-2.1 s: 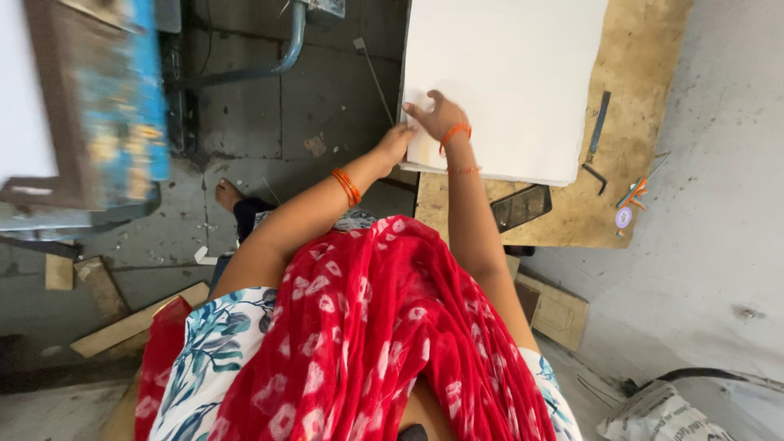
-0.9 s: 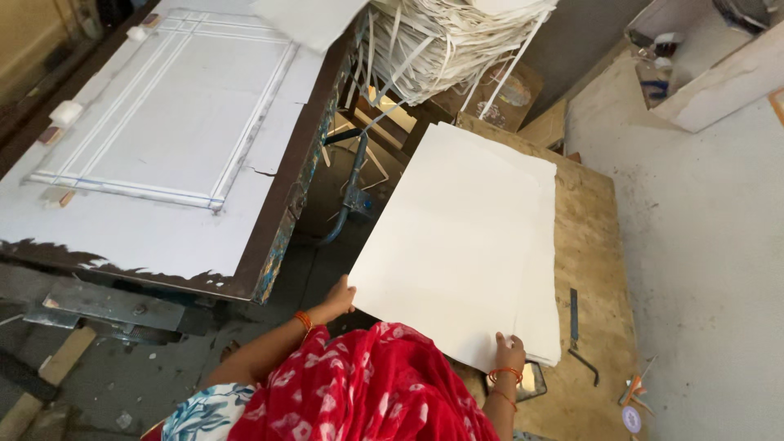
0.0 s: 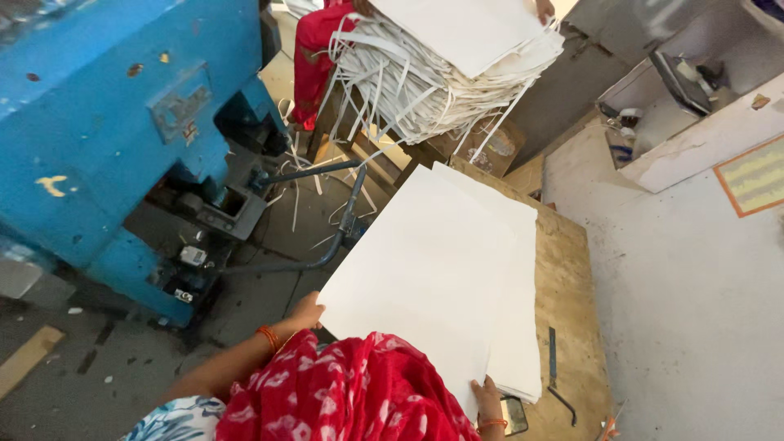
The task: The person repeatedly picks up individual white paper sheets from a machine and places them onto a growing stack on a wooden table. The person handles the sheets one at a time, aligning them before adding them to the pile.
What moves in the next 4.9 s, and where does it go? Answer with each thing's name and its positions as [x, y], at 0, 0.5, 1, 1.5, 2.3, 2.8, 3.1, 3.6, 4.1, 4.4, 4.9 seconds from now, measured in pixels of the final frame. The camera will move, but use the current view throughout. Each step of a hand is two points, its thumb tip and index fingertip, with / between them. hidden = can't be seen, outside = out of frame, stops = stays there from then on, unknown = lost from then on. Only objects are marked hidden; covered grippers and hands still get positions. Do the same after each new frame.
white paper sheet: [423, 279] [436, 260] [413, 123] [285, 106] [229, 148] [427, 3] stops
white paper sheet: hidden [415, 238] [415, 238] [415, 238] [415, 238] [415, 238] [410, 252] [407, 260] [413, 272] [419, 261] [376, 243]
left hand: [324, 300]/[322, 295] [368, 250]/[371, 249] [175, 143]/[180, 122] [111, 131]/[105, 129] [56, 184]/[30, 174] [106, 166]/[98, 129] [305, 257]/[315, 247] [351, 330]/[353, 328] [370, 337]/[367, 326] [355, 319]/[363, 314] [317, 227]/[331, 214]
right hand: [470, 371]/[470, 363] [445, 354]/[450, 341] [434, 261]/[442, 238] [325, 184]/[327, 174] [325, 211]/[328, 207] [364, 313]/[390, 316] [373, 316]/[393, 315] [365, 309]/[385, 311] [358, 310]/[379, 308] [411, 327]/[422, 330] [391, 333]/[402, 328]

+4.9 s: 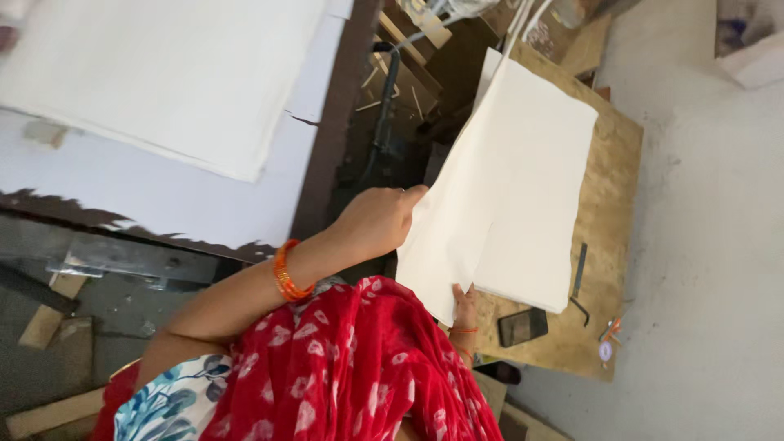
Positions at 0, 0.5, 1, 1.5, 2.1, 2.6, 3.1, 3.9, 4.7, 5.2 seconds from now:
white paper sheet: [456, 202] outside [224, 12] outside stops
white paper sheet: [539, 190] [539, 190] [539, 190] [539, 190] [504, 229] [500, 222] [490, 196] outside outside outside
left hand: [402, 208]/[415, 188] [130, 36]/[116, 40] [98, 95]/[88, 94] unknown
right hand: [455, 278]/[464, 267] [411, 132]/[410, 117] [389, 142]/[390, 131] [439, 251]/[466, 250] [441, 248]/[453, 245] [429, 243]/[445, 238] [484, 309]/[498, 307] [416, 129]/[416, 113] [352, 112]/[360, 98] [296, 48]/[291, 17]

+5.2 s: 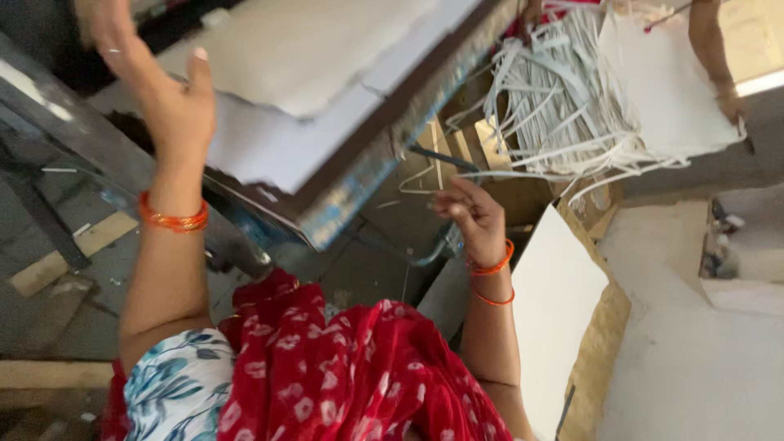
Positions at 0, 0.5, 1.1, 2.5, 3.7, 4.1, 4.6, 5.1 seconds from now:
white paper sheet: [554, 318] [554, 318] [562, 341] [527, 159] hidden hidden hidden [315, 94]
white paper sheet: hidden hidden hidden [551, 333] [551, 333] [528, 337] [528, 334] [530, 303]
left hand: [193, 65]/[124, 11] [331, 189]/[326, 158] [428, 363]/[429, 359] [362, 115]/[370, 112] unknown
right hand: [454, 206]/[454, 182] [436, 357]/[456, 368] [441, 352]/[450, 354] [532, 290]/[551, 273] [447, 343]/[466, 350] [443, 340]/[453, 342] [445, 339]/[452, 338] [472, 420]/[474, 415]

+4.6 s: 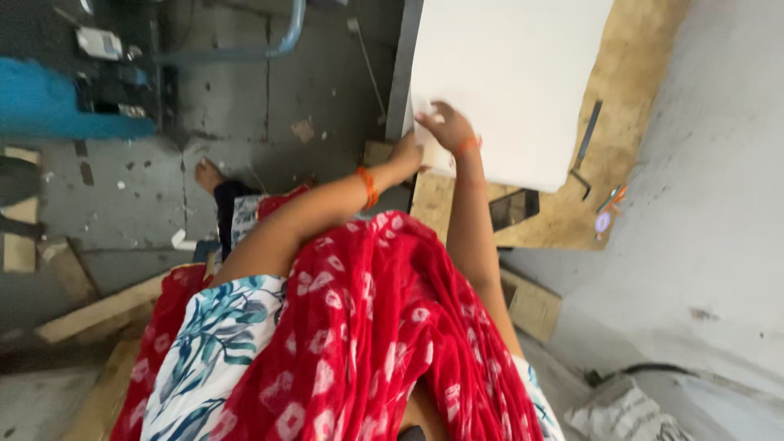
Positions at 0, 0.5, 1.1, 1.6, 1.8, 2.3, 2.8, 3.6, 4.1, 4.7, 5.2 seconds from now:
white paper sheet: [508, 74] [454, 50] outside outside outside hidden hidden hidden outside stops
white paper sheet: hidden [561, 26] [561, 26] [561, 26] [561, 26] [561, 26] [540, 28] [499, 82] [513, 34] outside outside
left hand: [422, 148]/[427, 134] [358, 122]/[372, 83] outside outside outside unknown
right hand: [423, 119]/[437, 106] [486, 193]/[491, 182] outside outside outside [493, 81]/[500, 77] [411, 108]/[454, 97] [410, 135]/[426, 122] [503, 175]/[499, 181] [499, 24]/outside outside

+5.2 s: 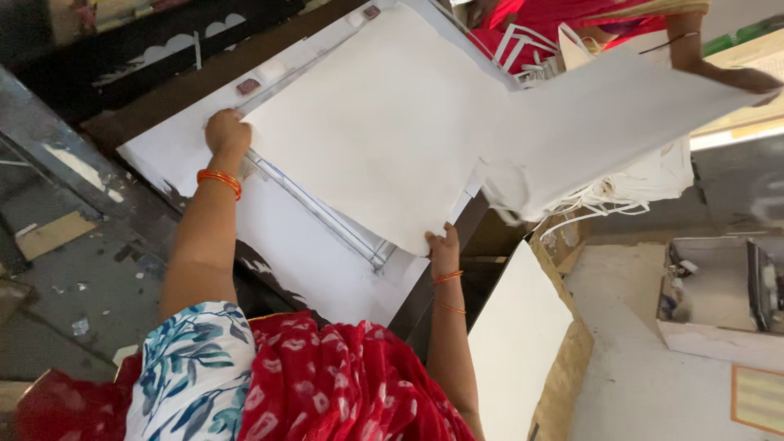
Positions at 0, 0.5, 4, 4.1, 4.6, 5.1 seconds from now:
white paper sheet: [374, 129] [307, 68] hidden hidden hidden hidden
left hand: [247, 124]/[244, 121] [207, 66]/[134, 23] unknown
right hand: [429, 234]/[437, 222] [431, 255]/[427, 224] [432, 322]/[440, 325] [420, 319]/[436, 321] [413, 321]/[435, 319] [409, 320]/[434, 317]

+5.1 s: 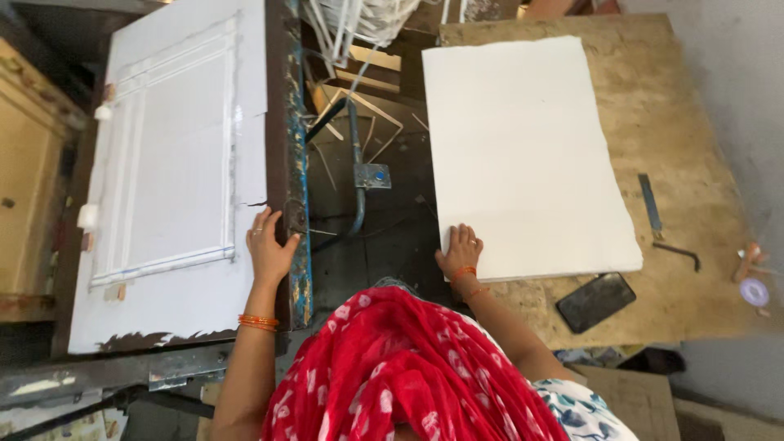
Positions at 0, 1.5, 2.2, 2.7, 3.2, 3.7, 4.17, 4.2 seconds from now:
left hand: [299, 239]/[280, 216] [295, 237]/[276, 217] [284, 235]/[264, 216] [282, 236]/[263, 217] [285, 236]/[266, 217] stops
right hand: [440, 254]/[456, 229] [438, 249]/[446, 223] [421, 248]/[433, 218] [419, 245]/[431, 217] [425, 247]/[438, 220] stops

